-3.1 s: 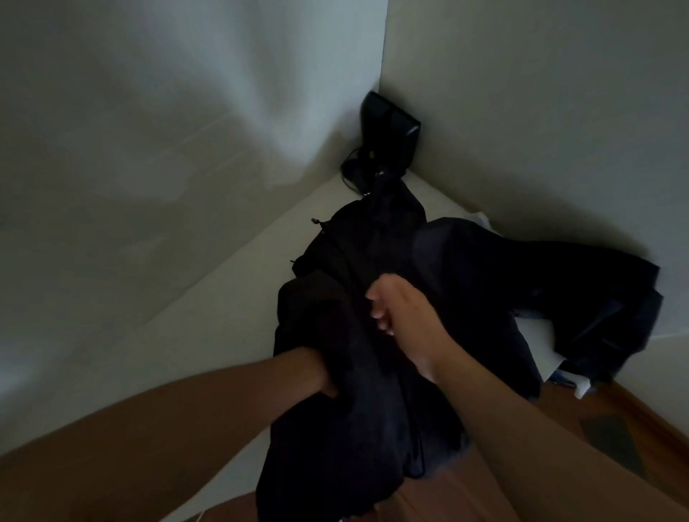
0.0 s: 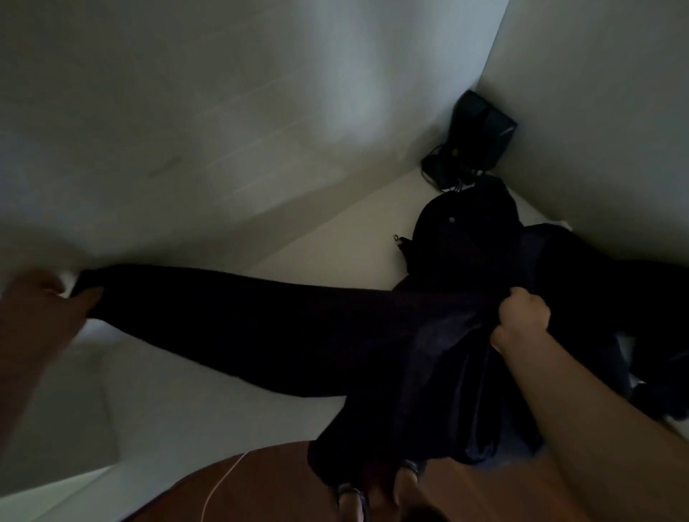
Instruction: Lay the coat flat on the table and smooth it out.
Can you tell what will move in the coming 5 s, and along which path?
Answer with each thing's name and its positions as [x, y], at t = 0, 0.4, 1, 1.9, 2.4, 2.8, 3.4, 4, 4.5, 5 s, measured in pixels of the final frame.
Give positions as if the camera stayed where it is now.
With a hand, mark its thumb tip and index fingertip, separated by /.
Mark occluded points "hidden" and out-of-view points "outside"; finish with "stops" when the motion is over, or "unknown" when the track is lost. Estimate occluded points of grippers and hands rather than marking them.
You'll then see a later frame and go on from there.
black hooded coat: hidden [436, 361] [422, 354] [440, 331] [452, 319] [451, 335] [442, 330] [440, 327] [430, 331] [439, 335]

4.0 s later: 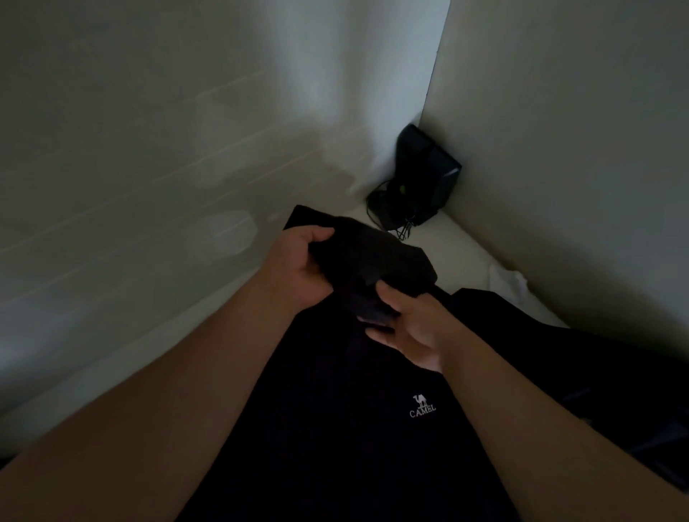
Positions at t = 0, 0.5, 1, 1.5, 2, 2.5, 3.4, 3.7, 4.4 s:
black hooded coat: [361, 425] [353, 424] [362, 433] [372, 447] [381, 453] [381, 463] [385, 469] [383, 457] [381, 452]
left hand: [335, 238]/[355, 234] [322, 207]/[353, 200] [351, 272]/[344, 270] [378, 323]/[372, 328] [357, 323]/[363, 323] [393, 329]/[380, 334] [368, 374]/[362, 390] [372, 345]/[368, 365] [396, 398]/[389, 423]
right hand: [370, 289]/[365, 284] [332, 302]/[344, 265] [379, 324]/[363, 308] [387, 325]/[377, 306] [404, 329]/[385, 316] [384, 314]/[387, 329] [346, 345]/[358, 311] [373, 312]/[374, 323] [432, 294]/[416, 295]

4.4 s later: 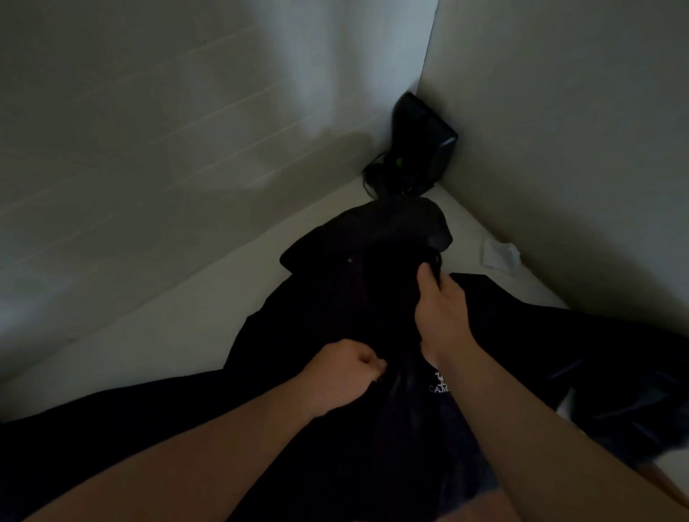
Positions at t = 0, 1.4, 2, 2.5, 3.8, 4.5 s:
black hooded coat: [371, 409] [387, 398] [381, 404] [384, 405] [363, 398] [352, 394]
left hand: [387, 361]/[380, 384] [419, 287]/[425, 230] [356, 324]/[360, 305] [370, 347]/[369, 360] [357, 344]/[349, 346] [282, 311]/[286, 294]
right hand: [424, 261]/[408, 262] [451, 292]/[437, 288] [388, 287]/[381, 294] [425, 256]/[407, 261] [416, 270]/[398, 271] [415, 269]/[399, 274]

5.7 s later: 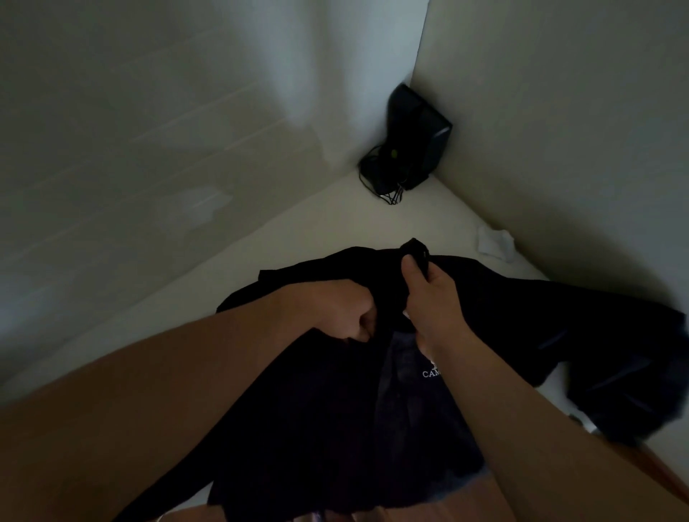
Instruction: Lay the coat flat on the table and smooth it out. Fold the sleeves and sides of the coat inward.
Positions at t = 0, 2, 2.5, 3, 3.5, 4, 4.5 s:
black hooded coat: [355, 382] [387, 375] [396, 344] [376, 353] [353, 357] [358, 356] [363, 352]
left hand: [366, 338]/[361, 338] [393, 276]/[393, 223] [397, 216]/[416, 194] [343, 220]/[373, 277] [274, 399]/[265, 322] [210, 307]/[201, 289] [222, 317]/[198, 291]
right hand: [404, 258]/[390, 267] [626, 386]/[637, 405] unknown

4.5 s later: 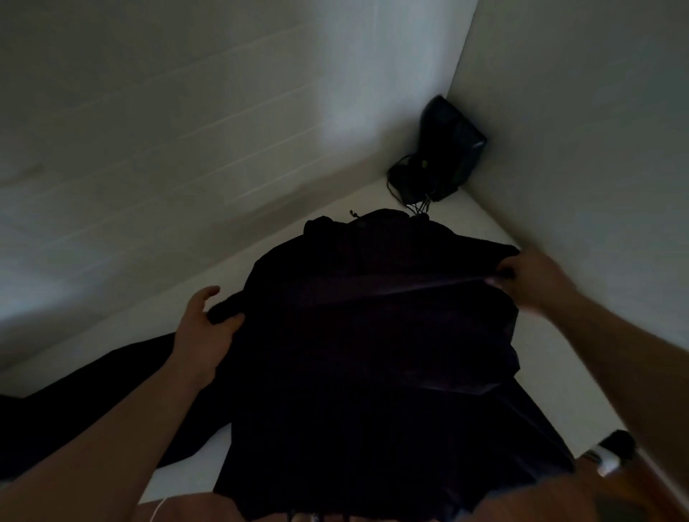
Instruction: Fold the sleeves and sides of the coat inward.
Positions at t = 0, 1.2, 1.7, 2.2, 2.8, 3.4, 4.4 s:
black hooded coat: [377, 361] [382, 364] [377, 368] outside [353, 392] [375, 370] [378, 359]
left hand: [243, 312]/[222, 284] [66, 410]/[31, 421] unknown
right hand: [489, 278]/[501, 284] [257, 391]/[242, 338] [262, 367]/[276, 319] [96, 427]/[175, 243] [498, 331]/[504, 313] [549, 362]/[556, 352] [413, 329]/[422, 289]

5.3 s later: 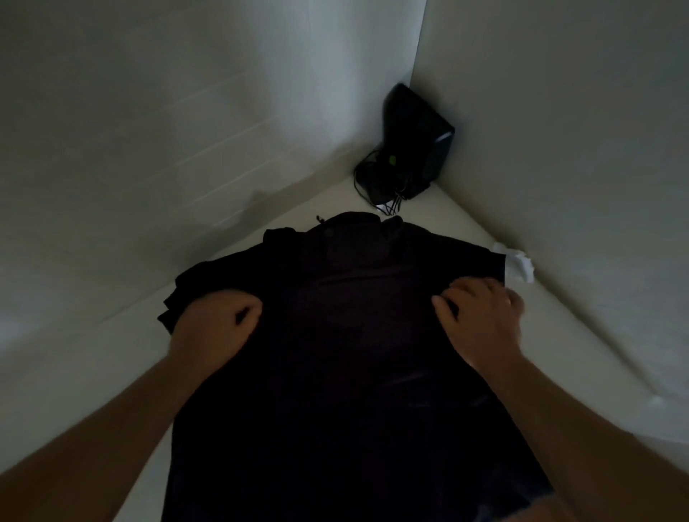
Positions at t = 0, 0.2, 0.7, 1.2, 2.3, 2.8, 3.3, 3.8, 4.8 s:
black hooded coat: [344, 377] [350, 372] [353, 352] [354, 348] [393, 380] [383, 389] [344, 405] [314, 393] [306, 398]
left hand: [265, 308]/[265, 301] [261, 289]/[230, 231] [255, 255]/[249, 254] [346, 326]/[349, 285] [482, 299]/[517, 294] [471, 281]/[483, 280] [432, 245]/[440, 250] [322, 257]/[334, 261] [419, 331]/[419, 291]
right hand: [433, 297]/[440, 293] [408, 277]/[435, 222] [406, 257]/[435, 243] [395, 313]/[403, 268] [535, 516]/[533, 494] outside unknown

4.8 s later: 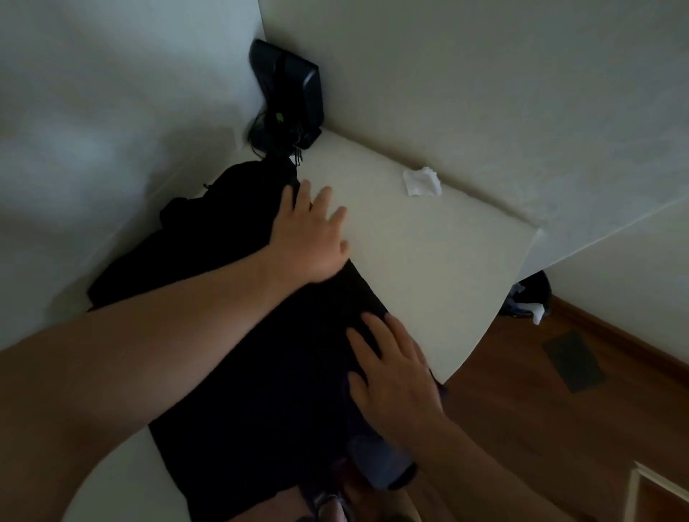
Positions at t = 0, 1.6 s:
black hooded coat: [274, 334] [252, 320]
left hand: [348, 239]/[338, 212] [186, 334]/[152, 304]
right hand: [352, 371]/[355, 332] [68, 321]/[89, 262]

